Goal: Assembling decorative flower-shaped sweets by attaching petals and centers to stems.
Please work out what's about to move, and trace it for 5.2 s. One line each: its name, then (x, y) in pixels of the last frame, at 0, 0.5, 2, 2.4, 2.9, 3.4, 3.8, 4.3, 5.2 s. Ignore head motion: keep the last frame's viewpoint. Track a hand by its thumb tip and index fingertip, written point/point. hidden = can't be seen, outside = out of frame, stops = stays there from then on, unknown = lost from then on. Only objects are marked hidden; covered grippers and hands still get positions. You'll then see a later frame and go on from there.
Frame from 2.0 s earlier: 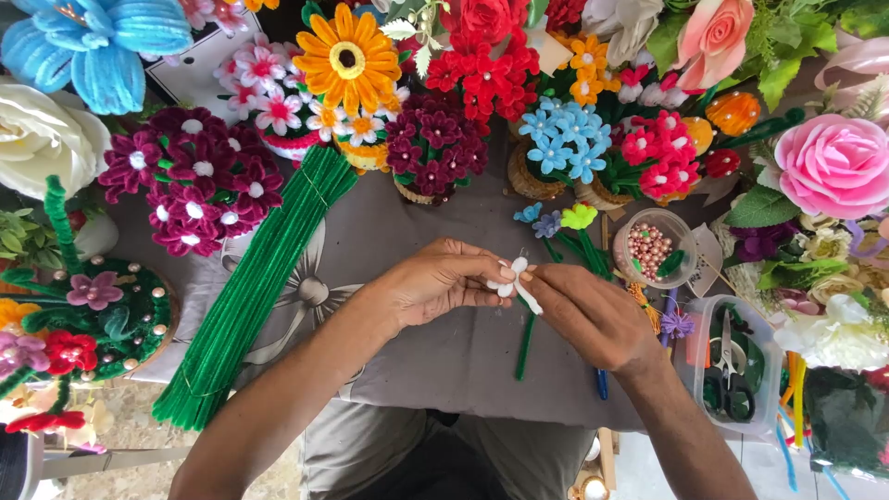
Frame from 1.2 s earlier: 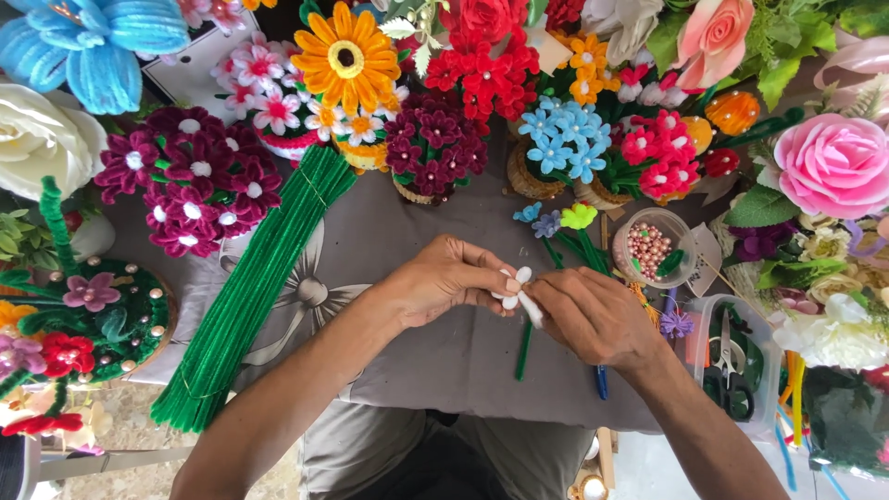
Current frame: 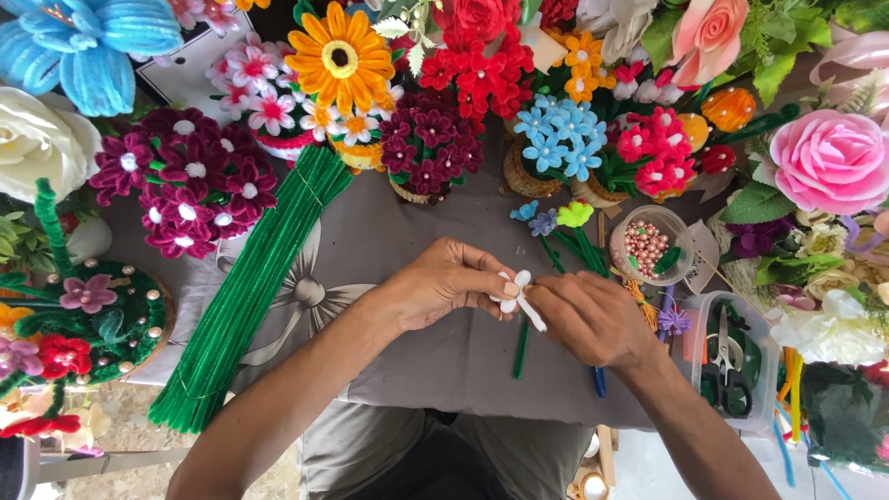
white pipe-cleaner flower with green stem: (515, 292) (513, 284) (510, 265) (515, 273) (515, 268) (515, 261) (513, 263) (514, 264) (511, 275)
left hand: (517, 295)/(519, 283) (517, 288)/(519, 269) (519, 269)/(520, 257) (519, 281)/(519, 264) (518, 274)/(517, 256) (519, 269)/(518, 256) (524, 266)/(519, 258) (515, 267)/(513, 260) (508, 275)/(511, 270)
right hand: (542, 307)/(521, 293) (527, 277)/(523, 293) (535, 280)/(536, 262) (536, 264)/(540, 256) (534, 259)/(539, 251) (536, 257)/(546, 245) (530, 263)/(526, 245) (534, 270)/(531, 254) (525, 281)/(525, 268)

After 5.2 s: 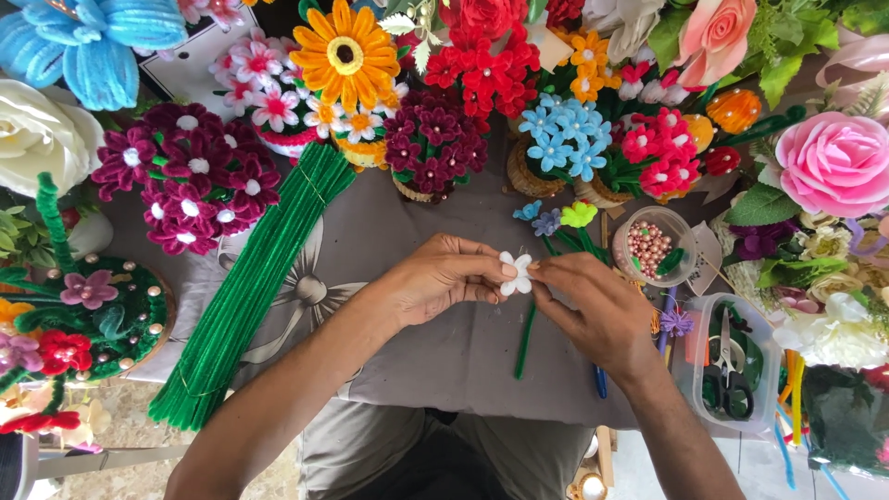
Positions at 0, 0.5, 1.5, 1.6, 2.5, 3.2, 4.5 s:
white pipe-cleaner flower with green stem: (515, 274) (517, 279) (520, 280) (519, 275) (527, 289) (524, 272) (525, 260)
left hand: (512, 274)/(516, 269) (511, 281)/(515, 278) (519, 286)/(522, 268) (514, 279)/(516, 265) (524, 295)/(526, 277) (524, 284)/(528, 259) (527, 273)/(525, 250)
right hand: (530, 281)/(531, 267) (527, 291)/(523, 286) (534, 275)/(531, 289) (539, 286)/(535, 262) (540, 290)/(538, 299) (544, 273)/(541, 272) (537, 252)/(535, 256)

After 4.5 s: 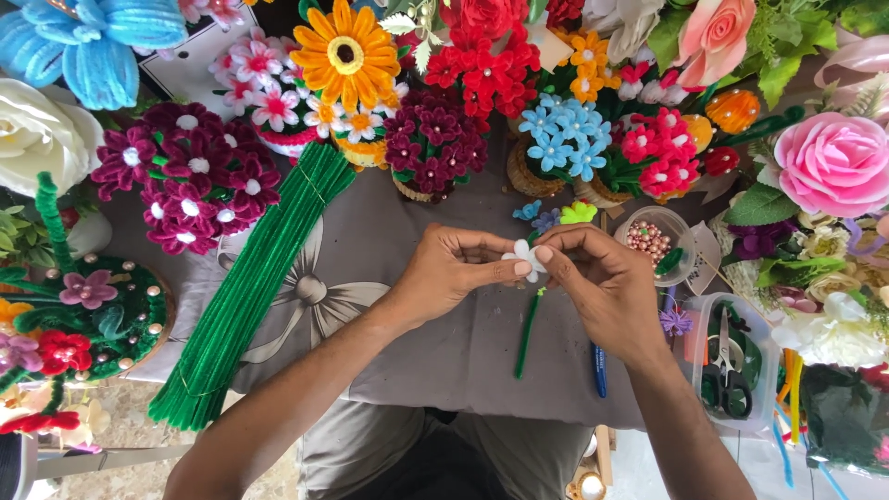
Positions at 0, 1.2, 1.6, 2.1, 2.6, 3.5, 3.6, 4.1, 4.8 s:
white pipe-cleaner flower with green stem: (526, 260) (520, 247) (518, 247) (521, 260) (510, 240) (513, 249) (511, 251) (511, 241) (514, 243)
left hand: (528, 273)/(526, 250) (516, 254)/(511, 238) (517, 254)/(512, 235) (527, 276)/(520, 251) (523, 251)/(515, 233) (522, 258)/(515, 236) (519, 261)/(513, 237) (527, 249)/(524, 225) (518, 253)/(513, 232)
right hand: (539, 251)/(537, 255) (528, 265)/(522, 275) (522, 265)/(515, 277) (522, 260)/(523, 241) (524, 236)/(526, 232) (525, 240)/(525, 249) (525, 241)/(525, 233) (525, 237)/(527, 230) (532, 226)/(527, 228)

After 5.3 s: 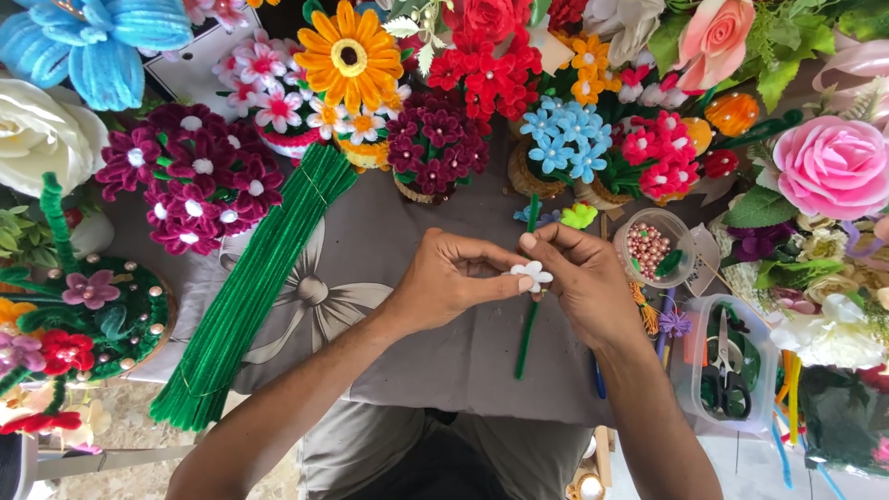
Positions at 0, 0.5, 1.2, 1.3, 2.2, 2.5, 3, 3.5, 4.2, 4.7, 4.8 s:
white pipe-cleaner flower with green stem: (532, 275) (526, 264) (517, 262) (514, 264) (512, 274) (512, 274) (518, 265) (514, 265) (508, 246) (505, 254) (504, 254)
left hand: (531, 288)/(530, 261) (522, 270)/(525, 251) (523, 266)/(522, 252) (521, 266)/(521, 252) (517, 276)/(518, 263) (518, 278)/(517, 265) (519, 271)/(518, 255) (518, 273)/(518, 253) (515, 251)/(512, 238) (510, 254)/(504, 243) (507, 253)/(503, 244)
right hand: (527, 235)/(523, 249) (527, 231)/(520, 252) (536, 271)/(532, 255) (537, 272)/(531, 259) (538, 282)/(530, 274) (539, 283)/(530, 273) (536, 279)/(530, 269) (532, 274)/(530, 279) (517, 271)/(521, 247) (525, 266)/(519, 258) (525, 267)/(519, 259)

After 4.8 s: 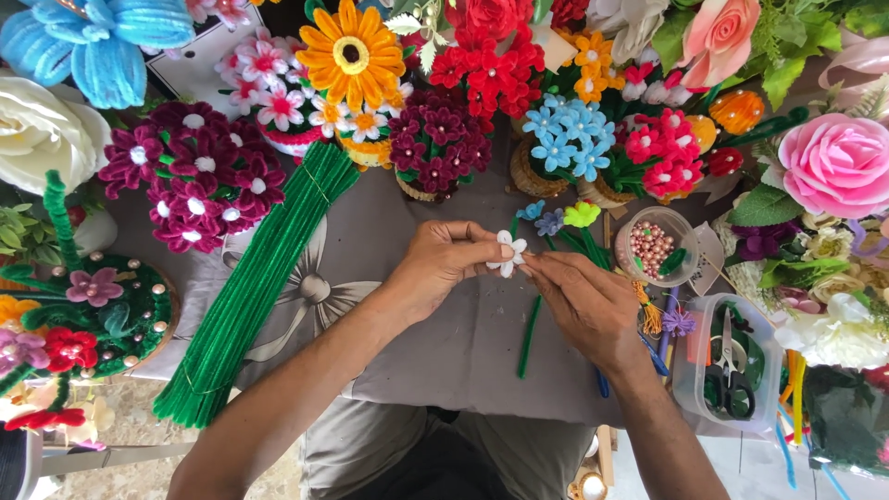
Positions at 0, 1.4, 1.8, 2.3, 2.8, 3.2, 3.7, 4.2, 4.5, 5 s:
white pipe-cleaner flower with green stem: (507, 253) (512, 248) (517, 251) (518, 266) (513, 248) (519, 260) (513, 265) stops
left hand: (510, 252)/(506, 243) (515, 250)/(511, 236) (519, 257)/(518, 241) (518, 271)/(518, 254) (515, 252)/(515, 236) (522, 262)/(523, 250) (517, 267)/(519, 260) stops
right hand: (528, 266)/(522, 258) (529, 263)/(525, 248) (538, 257)/(530, 252) (536, 269)/(530, 274) (536, 261)/(532, 259) (538, 259)/(534, 257) (538, 271)/(529, 255) (543, 268)/(530, 266) (541, 270)/(531, 260) (538, 267)/(534, 272)

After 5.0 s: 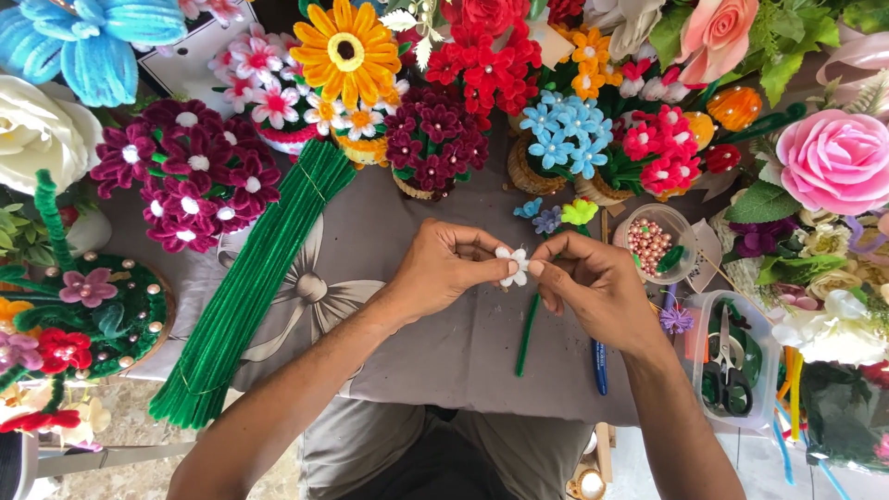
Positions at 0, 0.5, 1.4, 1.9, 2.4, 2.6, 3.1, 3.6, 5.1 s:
white pipe-cleaner flower with green stem: (514, 267) (515, 259) (507, 249) (514, 253) (519, 262) (509, 249) (506, 245) (506, 243) (516, 259)
left hand: (517, 272)/(517, 257) (516, 264)/(518, 246) (509, 253)/(507, 243) (518, 260)/(518, 245) (516, 266)/(519, 252) (512, 254)/(515, 240) (505, 250)/(506, 240) (512, 246)/(511, 236) (519, 261)/(521, 245)
right hand: (536, 265)/(532, 270) (532, 261)/(529, 262) (521, 264)/(514, 258) (531, 262)/(529, 256) (534, 263)/(532, 265) (528, 255)/(527, 251) (519, 261)/(517, 251) (526, 254)/(522, 244) (522, 269)/(511, 247)

